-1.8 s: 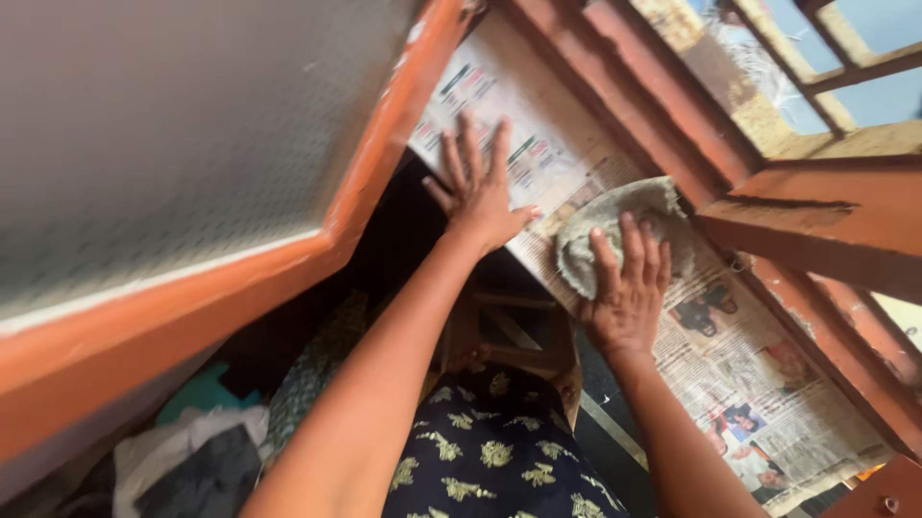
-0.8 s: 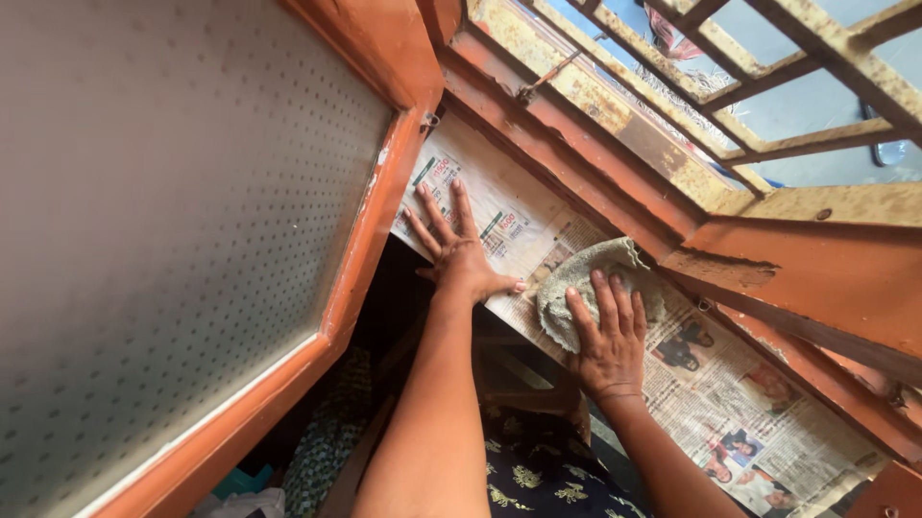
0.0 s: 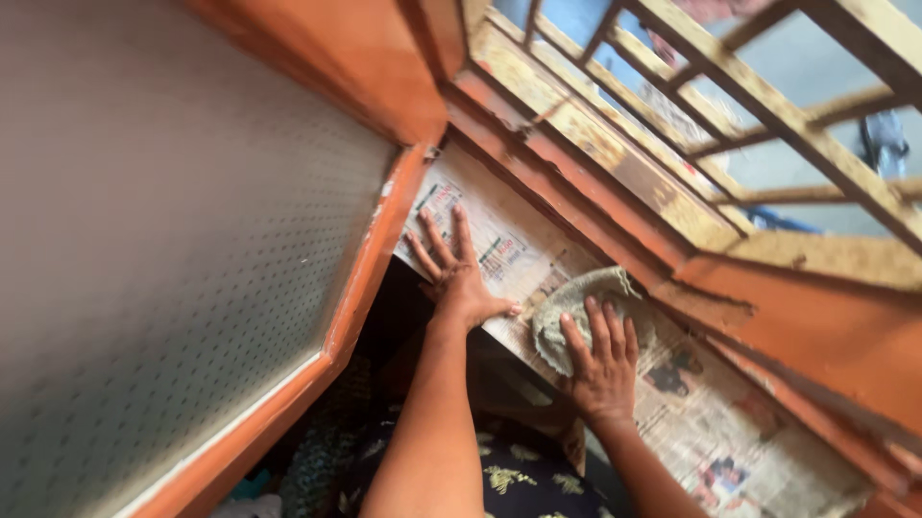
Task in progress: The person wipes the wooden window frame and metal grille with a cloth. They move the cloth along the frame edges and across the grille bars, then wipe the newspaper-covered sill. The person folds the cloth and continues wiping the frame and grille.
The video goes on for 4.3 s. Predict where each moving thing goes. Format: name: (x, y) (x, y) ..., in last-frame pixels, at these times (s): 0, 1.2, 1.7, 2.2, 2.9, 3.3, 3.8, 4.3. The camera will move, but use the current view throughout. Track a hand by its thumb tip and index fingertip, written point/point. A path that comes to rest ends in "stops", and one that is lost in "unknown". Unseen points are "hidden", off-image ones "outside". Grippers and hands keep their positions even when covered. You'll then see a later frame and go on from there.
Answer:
grey-green cleaning cloth: (588, 317) (562, 345) (553, 359) (573, 336) (570, 334) (576, 326) (570, 338) outside
left hand: (517, 312)/(455, 206) (492, 305)/(448, 195) (489, 308)/(443, 201) (488, 313)/(443, 207) (487, 313)/(442, 207) (488, 309)/(445, 204) (491, 308)/(445, 203) (496, 309)/(453, 204)
right hand: (566, 369)/(565, 317) (527, 374)/(542, 332) (515, 359)/(553, 356) (558, 379)/(597, 344) (556, 373)/(598, 340) (556, 376)/(601, 334) (555, 384)/(592, 343) outside

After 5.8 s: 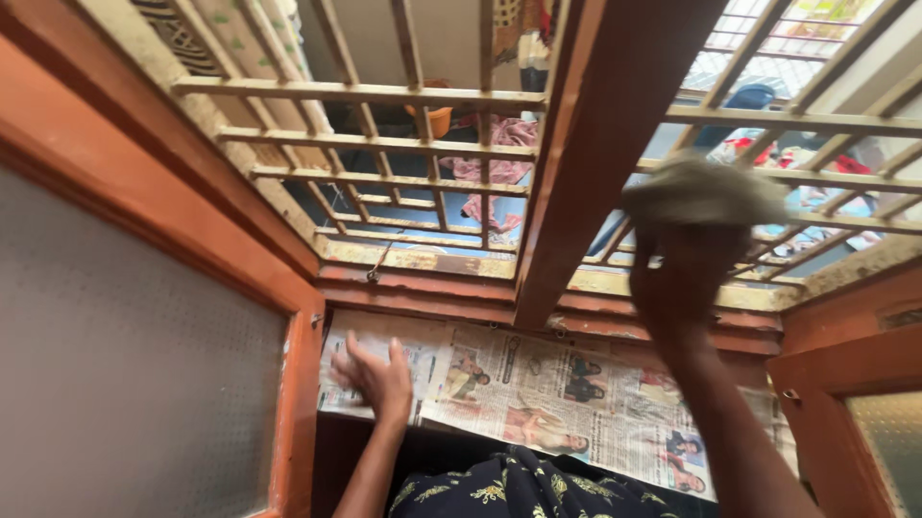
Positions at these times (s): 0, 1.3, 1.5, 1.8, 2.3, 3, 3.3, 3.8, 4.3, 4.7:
grey-green cleaning cloth: (703, 196) outside outside (879, 161) (910, 158) (845, 199) outside (904, 191) (872, 160) (883, 171)
left hand: (404, 340)/(352, 322) (614, 137)/(602, 36) (664, 180)/(708, 110) (723, 205)/(800, 139) (696, 176)/(787, 113) (698, 188)/(756, 157) (708, 173)/(761, 153) (699, 179)/(764, 148) (699, 185)/(765, 145) (692, 181)/(760, 148)
right hand: (794, 239)/(831, 221) outside (911, 23)/outside (837, 161)/(894, 145) (825, 171)/(877, 161) (784, 218)/(829, 204) (899, 240)/outside (817, 200)/(827, 194) (824, 177)/(851, 183) (842, 207)/(882, 185)

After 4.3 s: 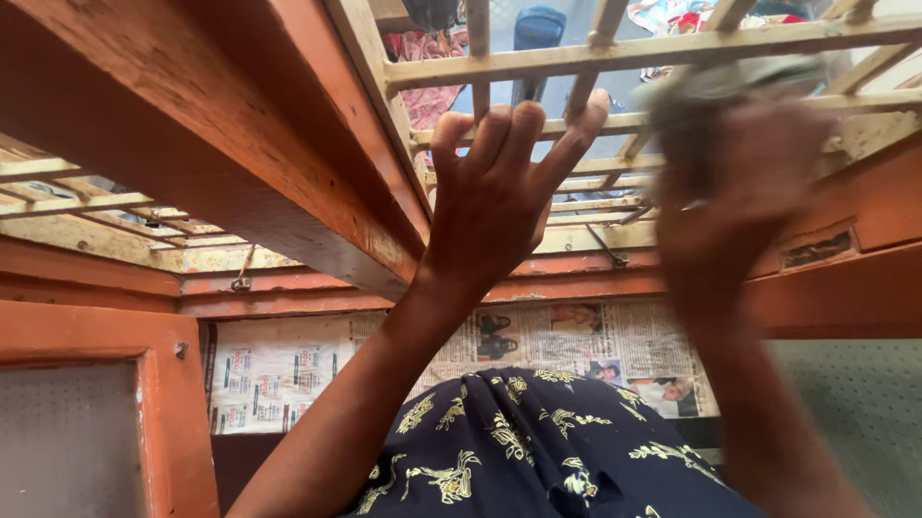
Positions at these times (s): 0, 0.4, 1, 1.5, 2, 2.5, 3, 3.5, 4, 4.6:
grey-green cleaning cloth: (728, 104) (747, 110) (771, 152) (596, 177) (667, 180) (719, 171) (533, 176) (673, 165) (556, 180) (707, 208)
left hand: (529, 157)/(588, 101) (519, 153)/(583, 104) (486, 187)/(560, 150) (495, 232)/(528, 187) (492, 228)/(518, 174) (489, 224)/(511, 176) (491, 233)/(495, 183) (487, 236)/(507, 191) (486, 236)/(506, 201) (480, 231)/(535, 178)
right hand: (670, 136)/(705, 138) (703, 163)/(747, 131) (740, 171)/(807, 141) (607, 193)/(614, 167) (622, 190)/(620, 176) (706, 178)/(702, 167) (546, 202)/(538, 187) (628, 190)/(663, 158) (545, 201)/(564, 172) (670, 209)/(720, 181)

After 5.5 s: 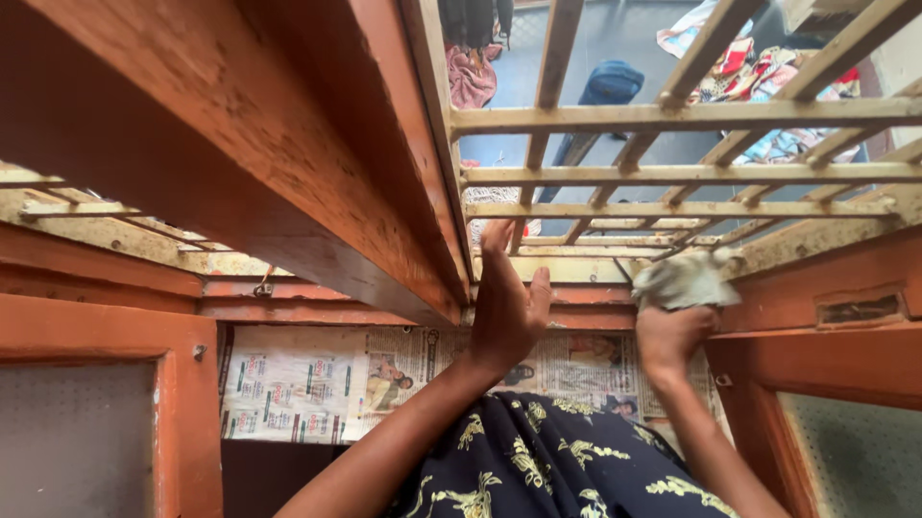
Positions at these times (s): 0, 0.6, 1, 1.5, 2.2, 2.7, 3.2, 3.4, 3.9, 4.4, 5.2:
grey-green cleaning cloth: (684, 281) (666, 267) (621, 248) (604, 282) (582, 270) (533, 216) (523, 245) (577, 268) (530, 289) (642, 294) (660, 315)
left hand: (541, 266)/(514, 218) (534, 243)/(534, 237) (531, 242)/(531, 237) (528, 246)/(528, 240) (526, 248)/(527, 240) (522, 264)/(525, 272) (513, 302)/(497, 246) (508, 308)/(489, 244) (510, 321)/(492, 264) (538, 334)/(532, 289) (523, 344)/(530, 293)
right hand: (659, 269)/(676, 270) (627, 273)/(637, 246) (607, 256)/(608, 265) (607, 316)/(612, 316) (589, 275)/(592, 257) (504, 252)/(494, 238) (532, 276)/(512, 261) (591, 286)/(563, 267) (533, 314)/(520, 299) (635, 312)/(635, 283) (668, 314)/(676, 320)

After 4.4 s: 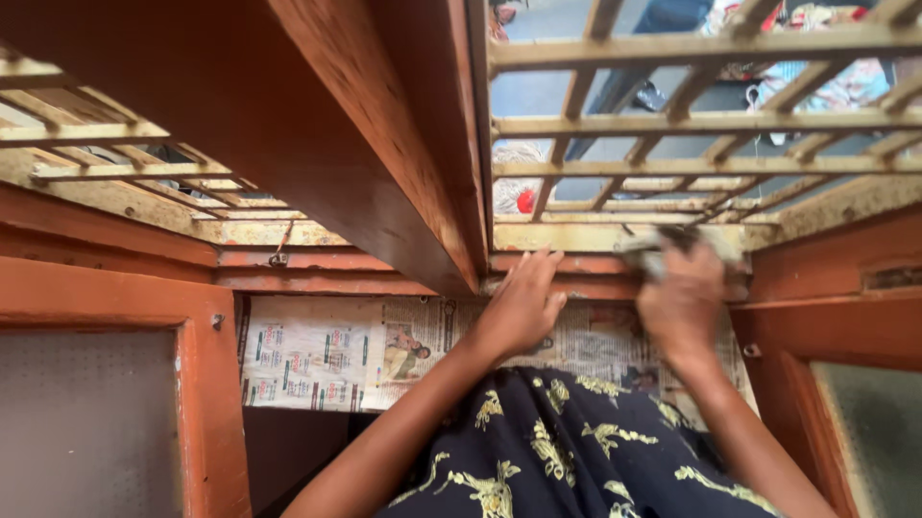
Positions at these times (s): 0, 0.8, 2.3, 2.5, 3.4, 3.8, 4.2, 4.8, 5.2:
grey-green cleaning cloth: (674, 256) (691, 278) (663, 257) (649, 312) (718, 235) (724, 231) (696, 232) (650, 240) (728, 236)
dark metal window hook: (630, 232) (630, 232) (630, 232) (630, 232) (657, 240) (658, 234) (638, 233) (654, 257) (665, 275)
left hand: (563, 297)/(556, 251) (545, 308)/(553, 255) (536, 317)/(551, 261) (555, 268)/(591, 229) (614, 229)/(611, 238) (617, 227)/(612, 232) (594, 236)/(609, 213) (606, 280)/(606, 266) (573, 325)/(579, 329)
right hand: (666, 275)/(667, 244) (699, 277)/(708, 284) (681, 279)/(661, 275) (690, 305)/(657, 286) (726, 257)/(716, 240) (717, 261)/(707, 241) (652, 259)/(672, 233) (660, 275)/(647, 249) (717, 271)/(713, 256)

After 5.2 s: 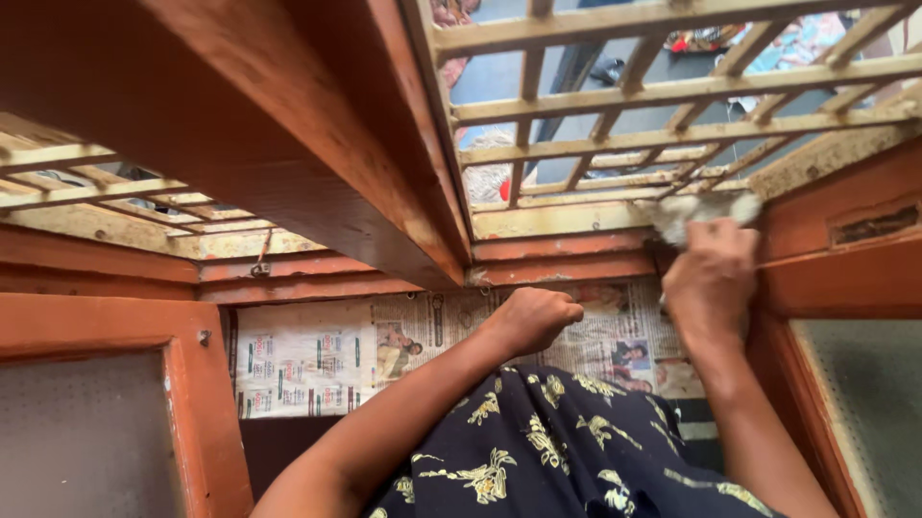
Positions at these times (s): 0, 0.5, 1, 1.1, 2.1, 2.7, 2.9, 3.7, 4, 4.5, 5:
grey-green cleaning cloth: (700, 217) (527, 246) (490, 241) (489, 240) (569, 261) (666, 286) (625, 279) (687, 245) (614, 271) (717, 210) (647, 247)
left hand: (558, 318)/(565, 322) (521, 316)/(524, 299) (509, 315)/(496, 303) (505, 319)/(495, 307) (461, 324)/(455, 309) (504, 325)/(497, 293) (525, 320)/(523, 288) (541, 330)/(540, 299) (534, 322)/(534, 282) (534, 313)/(526, 265) (532, 301)/(530, 259)
right hand: (693, 253)/(688, 238) (565, 262)/(554, 255) (506, 261)/(504, 254) (499, 268)/(489, 251) (545, 293)/(544, 277) (672, 260)/(684, 251) (660, 262)/(661, 241) (680, 260)/(691, 251) (627, 249)/(628, 233) (665, 235)/(727, 189) (657, 255)/(658, 235)

